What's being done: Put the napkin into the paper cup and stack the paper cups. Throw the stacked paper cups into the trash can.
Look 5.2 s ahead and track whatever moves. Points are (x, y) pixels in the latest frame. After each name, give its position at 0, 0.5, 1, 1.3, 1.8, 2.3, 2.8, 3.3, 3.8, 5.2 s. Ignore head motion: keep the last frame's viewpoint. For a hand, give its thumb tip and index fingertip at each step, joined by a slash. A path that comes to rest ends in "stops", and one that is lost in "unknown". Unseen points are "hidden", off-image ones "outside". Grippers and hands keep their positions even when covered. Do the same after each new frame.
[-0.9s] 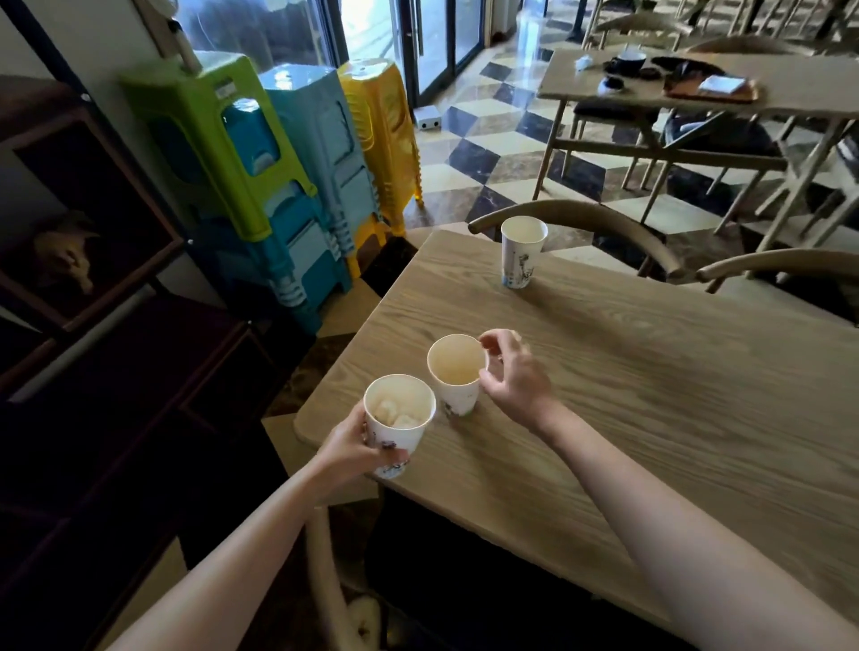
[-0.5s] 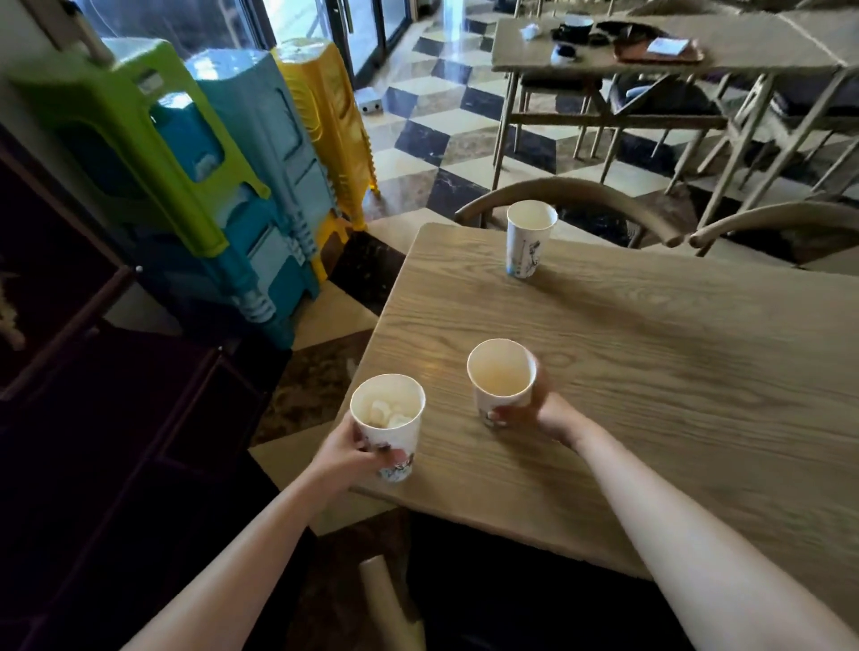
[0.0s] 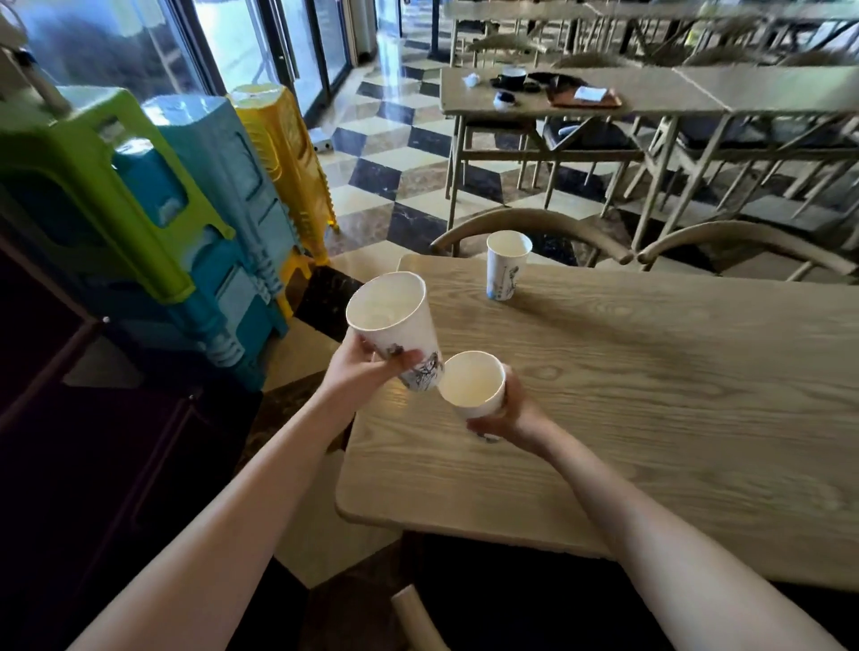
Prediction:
white paper cup with napkin inside: (396, 329) (448, 321) (434, 314) (373, 286) (337, 261) (369, 228) (399, 226) (409, 127) (397, 105) (354, 281)
white printed paper cup: (475, 392) (482, 393) (444, 373) (377, 328) (331, 293) (364, 252) (394, 248) (403, 150) hidden hidden
white paper cup with blue base: (506, 264) (506, 264) (506, 264) (506, 264) (506, 264) (506, 264) (500, 257) (435, 213) (396, 157) (349, 303)
left hand: (428, 358)/(392, 313) (465, 361)/(433, 299) (443, 371)/(426, 302) (375, 321)/(375, 266) (331, 281)/(332, 242) (365, 243)/(368, 215) (397, 241)/(400, 214) (398, 140)/(411, 121) (386, 126)/(402, 101) (354, 287)/(351, 275)
right hand: (473, 427)/(483, 371) (468, 421)/(485, 349) (427, 386)/(453, 317) (374, 337)/(385, 291) (365, 307)/(398, 274) (474, 267)/(523, 258) (481, 258)/(523, 244) (416, 216)/(449, 185) (382, 141)/(417, 119) (386, 286)/(410, 263)

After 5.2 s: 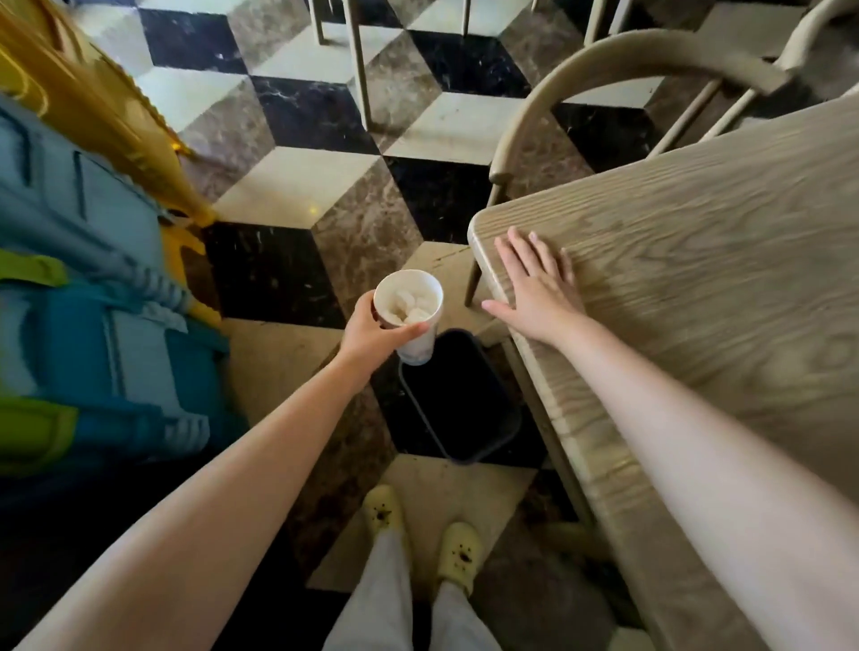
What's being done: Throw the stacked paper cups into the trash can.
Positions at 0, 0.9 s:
white paper cup with napkin inside: (409, 306) (476, 401)
left hand: (426, 322)/(389, 291) (485, 422)/(463, 388)

